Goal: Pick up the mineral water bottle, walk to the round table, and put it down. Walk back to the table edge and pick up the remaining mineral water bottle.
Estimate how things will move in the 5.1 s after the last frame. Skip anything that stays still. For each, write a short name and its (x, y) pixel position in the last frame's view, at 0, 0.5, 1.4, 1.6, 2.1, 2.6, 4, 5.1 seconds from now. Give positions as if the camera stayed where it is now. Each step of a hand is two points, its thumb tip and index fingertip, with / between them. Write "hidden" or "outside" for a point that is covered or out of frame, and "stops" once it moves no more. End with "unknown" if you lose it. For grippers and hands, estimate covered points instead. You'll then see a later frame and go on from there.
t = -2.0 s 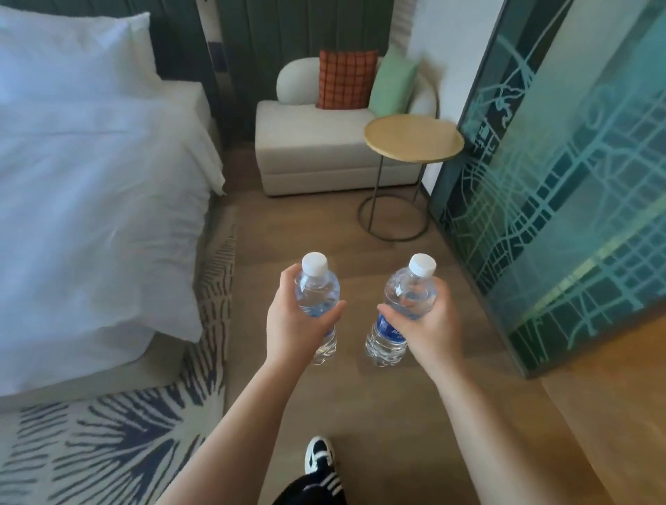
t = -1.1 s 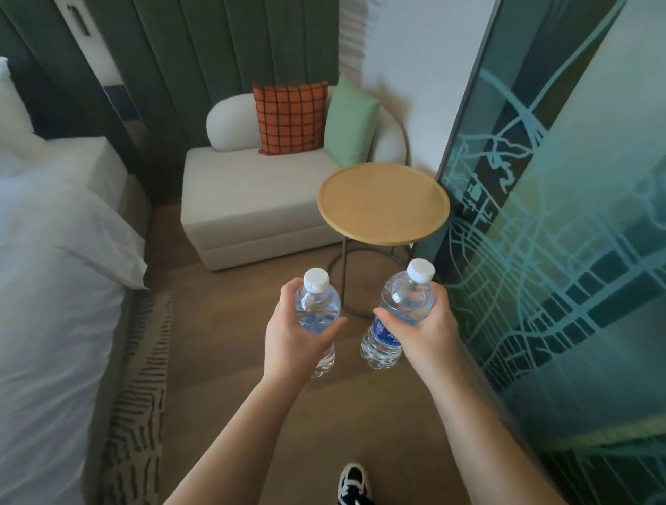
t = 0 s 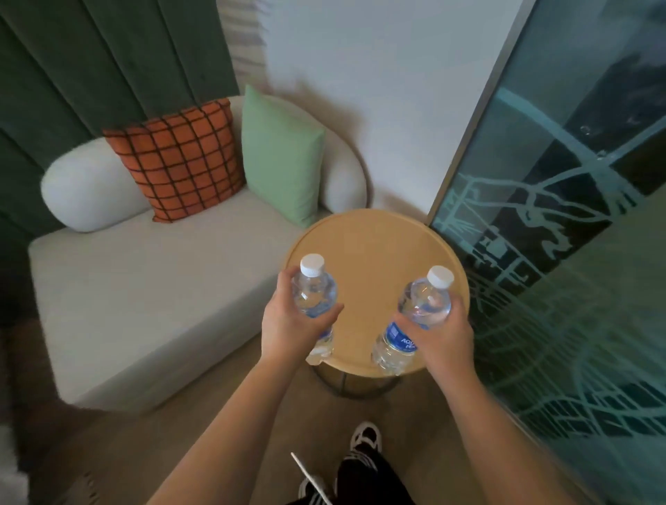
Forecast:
clear water bottle with blue label: (315, 305) (366, 224) (394, 202) (394, 201) (392, 202) (392, 202) hidden hidden
clear water bottle with blue label: (413, 321) (431, 238) (421, 208) (415, 204) (416, 205) (416, 205) hidden hidden
left hand: (343, 307)/(309, 271) (384, 228)/(363, 200) (404, 207)/(394, 189) (405, 206)/(394, 188) (402, 201)/(383, 177) (396, 190)/(391, 174) outside unknown
right hand: (392, 314)/(430, 291) (416, 226)/(447, 221) (409, 209)/(431, 200) (402, 206)/(424, 195) (405, 203)/(435, 196) (419, 201)/(437, 195) outside unknown

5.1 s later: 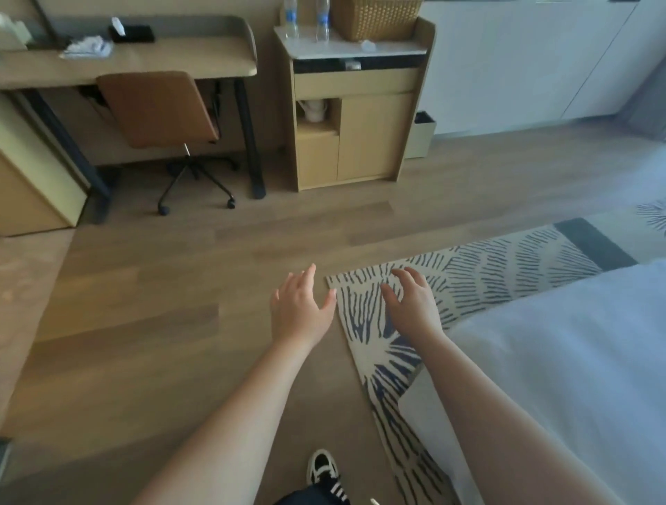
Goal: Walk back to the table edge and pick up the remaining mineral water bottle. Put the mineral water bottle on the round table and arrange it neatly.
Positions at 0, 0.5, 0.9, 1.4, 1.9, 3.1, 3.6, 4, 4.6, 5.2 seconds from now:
clear water bottle with blue label: (291, 17) (291, 17) (291, 17) (291, 17) (291, 17) (291, 12) (299, 14) (325, 15) (356, 45) (303, 118)
clear water bottle with blue label: (324, 19) (324, 19) (324, 19) (324, 19) (324, 19) (323, 18) (325, 23) (345, 27) (359, 61) (257, 124)
left hand: (331, 288)/(309, 265) (323, 180)/(305, 168) (326, 104)/(311, 97) (309, 62)/(298, 57) (291, 23)/(282, 17) (299, 4)/outside (305, 5)/outside (329, 4)/outside (354, 31)/(364, 23) (285, 93)/(305, 91)
right hand: (384, 280)/(394, 267) (361, 181)/(368, 176) (353, 105)/(358, 103) (328, 67)/(332, 66) (311, 30)/(314, 30) (313, 5)/outside (316, 8)/(328, 3) (336, 7)/(351, 7) (355, 35)/(367, 37) (269, 91)/(254, 96)

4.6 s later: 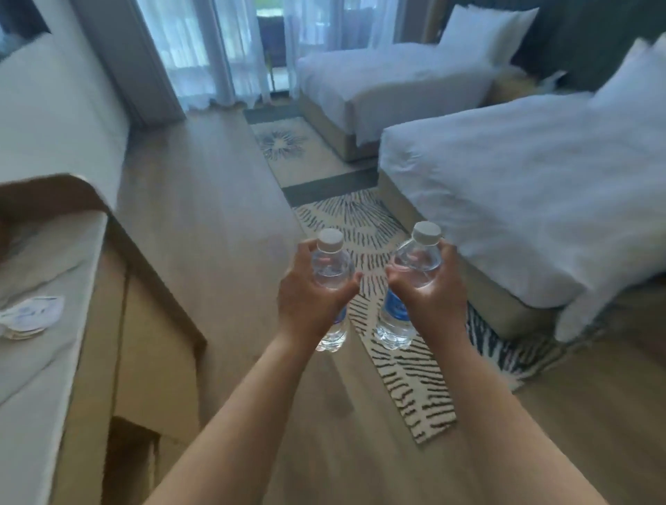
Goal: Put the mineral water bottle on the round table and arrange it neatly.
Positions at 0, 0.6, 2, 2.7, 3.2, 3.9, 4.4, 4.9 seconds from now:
clear water bottle with blue label: (331, 289) outside outside outside outside outside outside outside
clear water bottle with blue label: (408, 285) outside outside outside outside outside outside outside
left hand: (363, 273)/(331, 246) outside outside outside outside outside outside outside
right hand: (386, 271)/(418, 244) outside outside outside outside outside outside outside

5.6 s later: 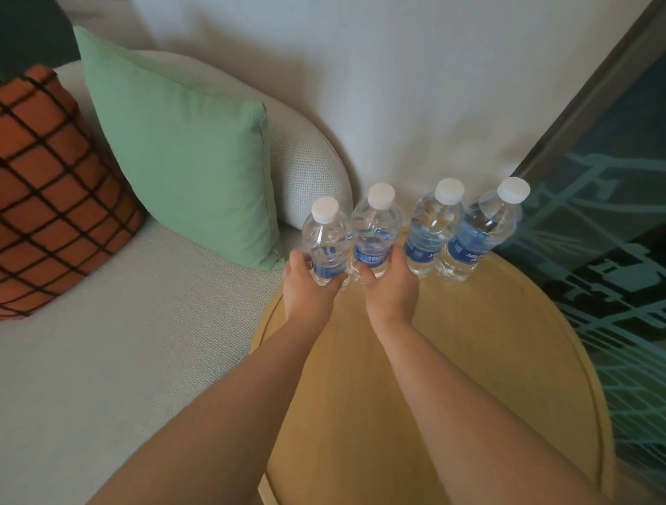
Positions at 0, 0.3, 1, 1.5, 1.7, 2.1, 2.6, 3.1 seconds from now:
clear water bottle with blue label: (431, 229) (431, 229) (433, 219) (447, 216) stops
clear water bottle with blue label: (480, 230) (480, 230) (481, 230) (497, 228) stops
clear water bottle with blue label: (328, 243) (329, 242) (329, 242) (329, 242) (329, 242) (329, 242) (346, 228) (350, 222)
clear water bottle with blue label: (374, 232) (375, 230) (375, 230) (375, 230) (375, 230) (375, 230) (394, 222) (398, 216)
left hand: (345, 273)/(317, 260) (347, 275)/(311, 259) (447, 253)/(407, 219) (453, 240)/(422, 221) (449, 262)/(406, 238) (351, 273)/(305, 250) (358, 255)/(335, 240) (370, 254)/(340, 225)
right hand: (360, 260)/(378, 246) (365, 269)/(387, 251) (450, 251)/(479, 231) (461, 249)/(494, 233) (468, 260)/(511, 254) (362, 261)/(391, 230) (375, 252)/(395, 234) (377, 245)/(396, 230)

